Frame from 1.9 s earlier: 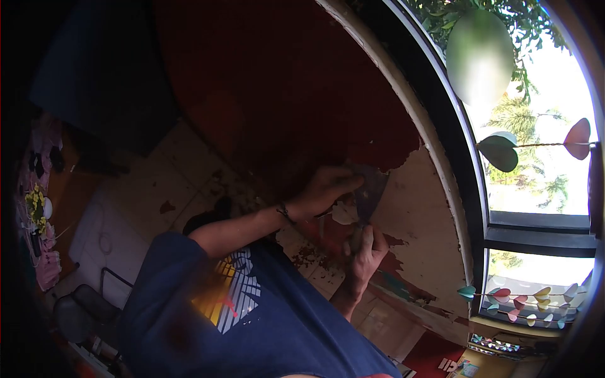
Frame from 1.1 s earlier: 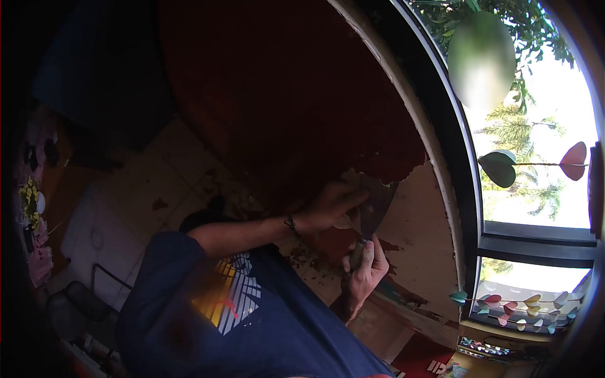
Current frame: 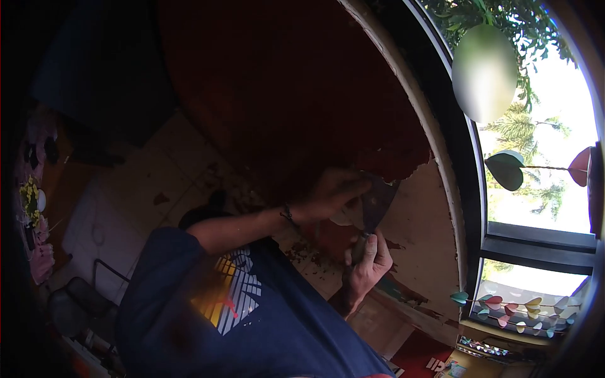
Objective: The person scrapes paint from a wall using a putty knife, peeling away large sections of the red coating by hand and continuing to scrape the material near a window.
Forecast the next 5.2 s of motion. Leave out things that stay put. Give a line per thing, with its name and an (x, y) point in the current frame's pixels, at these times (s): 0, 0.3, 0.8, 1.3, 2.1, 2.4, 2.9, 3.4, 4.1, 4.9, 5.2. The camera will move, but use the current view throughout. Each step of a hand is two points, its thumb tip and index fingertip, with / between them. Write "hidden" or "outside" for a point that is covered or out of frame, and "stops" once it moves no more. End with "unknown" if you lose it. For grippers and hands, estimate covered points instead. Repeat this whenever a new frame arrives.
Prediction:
right hand: (373, 237)/(370, 222) (370, 236)/(368, 218) (370, 242)/(371, 225) (366, 238)/(365, 220) (366, 242)/(364, 224) (366, 243)/(367, 226) (366, 238)/(365, 220) (360, 241)/(359, 225) (363, 236)/(363, 218) (365, 233)/(363, 217) (359, 234)/(358, 219)

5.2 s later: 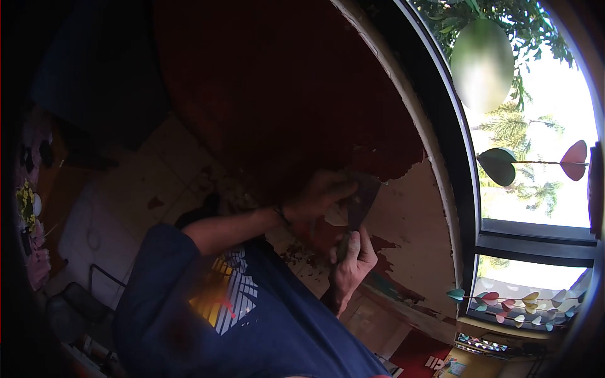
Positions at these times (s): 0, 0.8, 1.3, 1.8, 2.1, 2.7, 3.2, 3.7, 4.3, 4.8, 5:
metal putty knife with wooden handle: (356, 214) (358, 216) (356, 211) (359, 215) (359, 216) (351, 206) (366, 218) (354, 207) (357, 211) (374, 211) (377, 201)
left hand: (356, 186)/(355, 199) (358, 189)/(356, 201) (358, 181)/(358, 193) (354, 190)/(357, 201) (354, 191)/(355, 202) (344, 176)/(345, 189) (362, 192)/(361, 202) (350, 174)/(352, 188) (356, 184)/(355, 198) (371, 184)/(369, 195) (371, 175)/(371, 189)
right hand: (356, 233)/(354, 219) (355, 237)/(354, 221) (356, 230)/(353, 216) (358, 238)/(354, 227) (358, 238)/(353, 229) (354, 225)/(346, 217) (367, 239)/(358, 231) (355, 228)/(350, 213) (354, 235)/(349, 221) (371, 238)/(370, 218) (375, 230)/(371, 209)

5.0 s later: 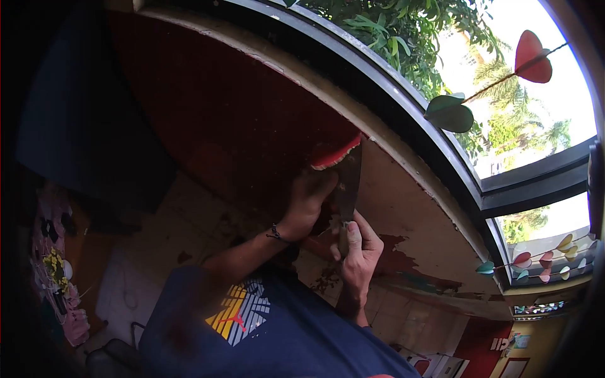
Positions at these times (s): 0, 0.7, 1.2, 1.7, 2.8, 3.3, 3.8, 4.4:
metal putty knife with wooden handle: (348, 197) (366, 210) (352, 202) (346, 202) (374, 203) (369, 191) (366, 198) (354, 204)
left hand: (333, 174)/(340, 187) (356, 192)/(359, 208) (336, 175)/(346, 188) (333, 182)/(342, 192) (360, 176)/(368, 187) (349, 160)/(364, 169) (345, 165)/(361, 177) (341, 169)/(354, 183)
right hand: (352, 224)/(346, 206) (363, 254)/(370, 227) (351, 237)/(359, 213) (344, 237)/(351, 215) (379, 237)/(380, 213) (377, 230)/(380, 200) (371, 234)/(377, 206) (354, 236)/(361, 212)

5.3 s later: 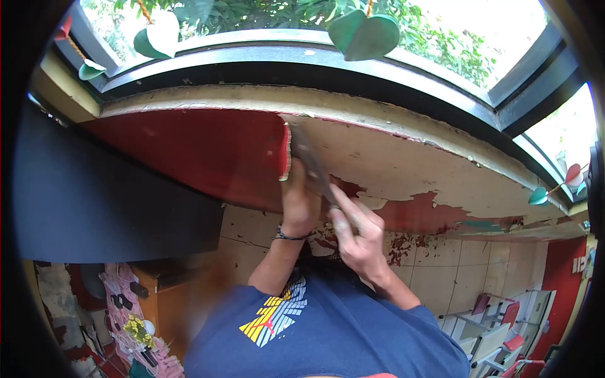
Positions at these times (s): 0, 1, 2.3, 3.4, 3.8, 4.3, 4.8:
metal putty knife with wooden handle: (321, 182) (330, 189) (330, 184) (348, 195) (352, 198) (343, 197) (314, 197)
left hand: (295, 159)/(316, 170) (298, 158)/(321, 168) (298, 156)/(316, 148) (323, 171)/(339, 177) (326, 171)/(347, 172) (315, 173)/(334, 172) (282, 170)/(306, 175)
right hand: (336, 213)/(335, 189) (342, 220)/(341, 196) (340, 214)/(338, 191) (358, 219)/(353, 205) (363, 225)/(360, 208) (352, 222)/(349, 208) (325, 210)/(321, 197)

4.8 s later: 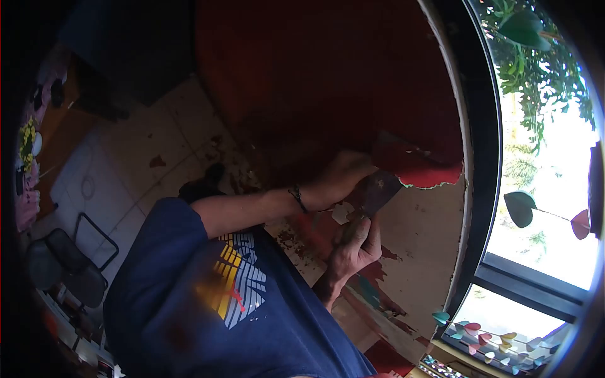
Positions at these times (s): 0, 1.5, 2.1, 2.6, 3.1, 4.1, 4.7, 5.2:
metal putty knife with wooden handle: (372, 204) (420, 226) (422, 219) (426, 212) (416, 216) (413, 218) (413, 219) (407, 222)
left hand: (381, 163)/(382, 182) (430, 206)/(422, 222) (435, 201)/(427, 214) (432, 176)/(429, 193) (419, 192)/(420, 192) (410, 185)/(412, 198) (410, 188)/(409, 206) (409, 193)/(405, 210)
right hand: (368, 222)/(367, 206) (400, 256)/(412, 231) (407, 249)/(418, 222) (410, 242)/(424, 215) (405, 248)/(417, 225) (402, 247)/(422, 226) (405, 256)/(421, 236) (393, 255)/(413, 238)

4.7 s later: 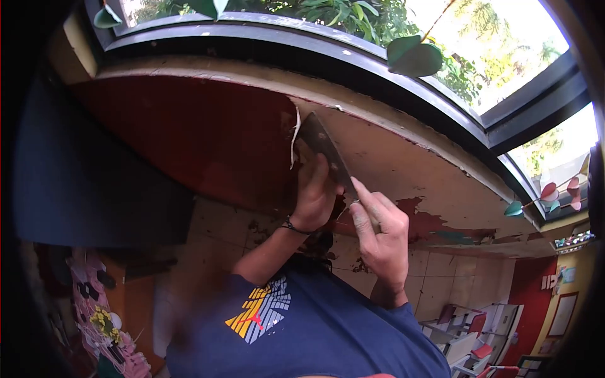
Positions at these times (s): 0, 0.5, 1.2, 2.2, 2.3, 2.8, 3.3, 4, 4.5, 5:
left hand: (315, 156)/(338, 165) (319, 160)/(339, 171) (314, 158)/(335, 165) (321, 157)/(338, 167) (312, 155)/(330, 172) (319, 166)/(334, 176) (318, 160)/(334, 172) (318, 163)/(331, 179) (313, 158)/(327, 174) (310, 158)/(326, 176)
right hand: (359, 207)/(356, 180) (353, 214)/(354, 186) (346, 212)/(349, 184) (351, 209)/(355, 183) (345, 212)/(348, 186) (349, 215)/(351, 191) (348, 211)/(348, 188) (344, 215)/(341, 194) (344, 211)/(344, 188) (345, 208)/(343, 187)

